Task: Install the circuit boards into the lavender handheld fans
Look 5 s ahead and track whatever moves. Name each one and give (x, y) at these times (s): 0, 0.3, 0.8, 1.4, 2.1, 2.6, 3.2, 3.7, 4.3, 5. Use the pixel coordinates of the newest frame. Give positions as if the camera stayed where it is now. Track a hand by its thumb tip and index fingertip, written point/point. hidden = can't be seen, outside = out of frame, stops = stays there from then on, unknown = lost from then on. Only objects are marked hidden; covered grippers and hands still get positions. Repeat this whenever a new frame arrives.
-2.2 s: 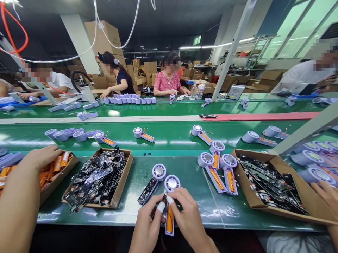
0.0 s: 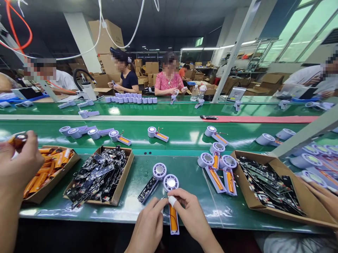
lavender handheld fan: (172, 200) (172, 200) (172, 199) (172, 200) (172, 201) (171, 200) (173, 197) (168, 191) (171, 198) (171, 195)
black circuit board: (161, 202) (161, 202) (161, 203) (161, 204) (182, 222) (186, 222) (184, 219) (190, 200) (178, 213) (180, 212)
left hand: (159, 211)/(173, 199) (162, 206)/(164, 195) (164, 213)/(170, 199) (164, 204)/(170, 196) (173, 203)/(173, 199) (174, 199)/(174, 196) (177, 202)/(174, 191) (171, 196)/(168, 189) (171, 205)/(168, 195) (170, 199)/(170, 192)
right hand: (171, 197)/(166, 195) (172, 198)/(168, 203) (173, 201)/(168, 202) (171, 194)/(166, 200) (177, 200)/(175, 197) (182, 202)/(180, 198) (185, 201)/(184, 196) (184, 201)/(182, 200) (178, 204)/(178, 220) (176, 216)/(177, 203)

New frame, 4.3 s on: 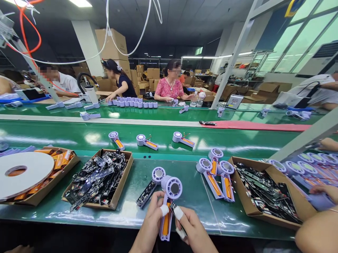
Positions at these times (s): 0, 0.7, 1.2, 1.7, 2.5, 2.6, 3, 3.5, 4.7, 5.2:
lavender handheld fan: (170, 202) (169, 199) (169, 193) (172, 196) (179, 187) stops
black circuit board: (177, 218) (178, 217) (178, 214) (174, 218) (182, 196) (182, 196) (181, 193) stops
left hand: (170, 209)/(167, 199) (169, 203)/(169, 196) (169, 204)/(166, 193) (171, 197)/(168, 191) (147, 199)/(150, 189) (147, 201)/(149, 189) (148, 205)/(151, 192) (147, 205)/(151, 192) (151, 208)/(155, 195) (153, 204)/(156, 190)
right hand: (176, 208)/(177, 225) (175, 221)/(175, 207) (177, 217)/(175, 201) (176, 227)/(174, 204) (190, 206)/(184, 188) (190, 207)/(183, 189) (189, 211)/(182, 199) (189, 210)/(182, 196) (189, 209)/(182, 192) (186, 205)/(179, 190)

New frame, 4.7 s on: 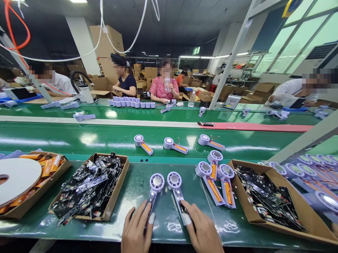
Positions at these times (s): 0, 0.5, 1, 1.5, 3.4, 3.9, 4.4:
lavender handheld fan: (178, 194) (179, 193) (177, 193) (176, 192) (144, 136) stops
lavender handheld fan with circuit board: (153, 193) (153, 192) (153, 193) (153, 193) (157, 143) stops
black circuit board: (180, 201) (180, 200) (179, 199) (178, 199) (164, 143) stops
lavender handheld fan: (143, 144) (143, 144) (143, 144) (143, 144) (163, 139) (164, 144) (164, 158)
lavender handheld fan: (174, 145) (174, 145) (174, 145) (174, 145) (174, 145) (179, 141) (174, 155)
right hand: (188, 217)/(180, 199) (185, 213)/(177, 196) (184, 213)/(177, 197) (185, 213)/(177, 197) (161, 137)/(163, 133) (177, 144)/(179, 142) (166, 162)/(170, 162)

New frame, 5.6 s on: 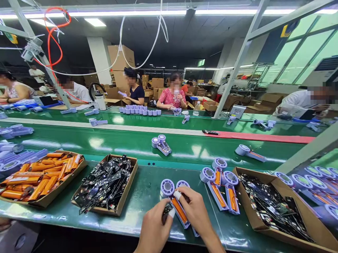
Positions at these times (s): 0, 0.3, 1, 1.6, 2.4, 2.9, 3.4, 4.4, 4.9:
lavender handheld fan: (174, 200) (176, 196) (165, 202) (168, 214) (168, 216) (168, 216) (164, 214) stops
lavender handheld fan: (186, 197) (190, 189) (190, 188) (190, 197) stops
black circuit board: (167, 210) (171, 198) (159, 195) (156, 214) (146, 208) (137, 209) (152, 211) (154, 212) (156, 211)
left hand: (169, 212)/(173, 199) (172, 199)/(176, 197) (168, 197)/(164, 206) (165, 204)/(163, 218) (153, 203)/(152, 195) (150, 205)/(151, 211) (159, 211)/(160, 208) (157, 210)/(159, 223) (156, 216)/(160, 224)
right hand: (178, 192)/(173, 195) (179, 188)/(175, 191) (184, 194)/(177, 187) (171, 214)/(163, 202) (172, 213)/(163, 210) (171, 211)/(164, 211) (170, 212)/(162, 211) (167, 210)/(162, 211) (167, 209)/(161, 210)

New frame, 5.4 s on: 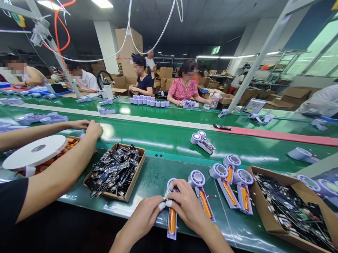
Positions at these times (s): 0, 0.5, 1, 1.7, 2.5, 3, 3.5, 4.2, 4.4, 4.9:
left hand: (163, 202)/(162, 215) (161, 205)/(166, 203) (162, 204)/(169, 205) (163, 202)/(168, 207) (166, 201)/(165, 211) (164, 202)/(166, 202) (161, 206)/(167, 197) (164, 204)/(167, 198) (165, 203)/(168, 199) (163, 207)/(166, 192)
right hand: (170, 200)/(166, 200) (186, 201)/(179, 196) (174, 203)/(169, 204) (171, 204)/(164, 201) (170, 210)/(162, 205) (172, 205)/(167, 206) (174, 203)/(167, 202) (172, 200)/(165, 204) (173, 199)/(167, 203) (177, 193)/(175, 190)

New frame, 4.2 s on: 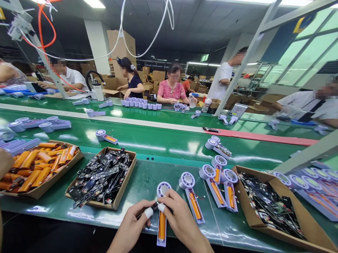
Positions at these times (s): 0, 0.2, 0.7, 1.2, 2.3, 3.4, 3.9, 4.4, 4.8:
black circuit board: (148, 209) (148, 209) (152, 208) (152, 206) (150, 216) (149, 211) (153, 211) (171, 234) (176, 233)
left hand: (154, 210)/(158, 204) (156, 209)/(158, 205) (154, 214)/(157, 197) (152, 217)/(160, 203) (153, 217)/(158, 207) (154, 212)/(155, 205) (154, 213)/(156, 211) (163, 220)/(163, 209) (162, 209)/(163, 201)
right hand: (162, 205)/(156, 210) (163, 204)/(158, 209) (167, 198)/(166, 194) (163, 201)/(159, 197) (162, 208)/(156, 210) (166, 202)/(161, 197) (170, 207)/(165, 207) (164, 210)/(162, 206) (166, 216)/(169, 208)

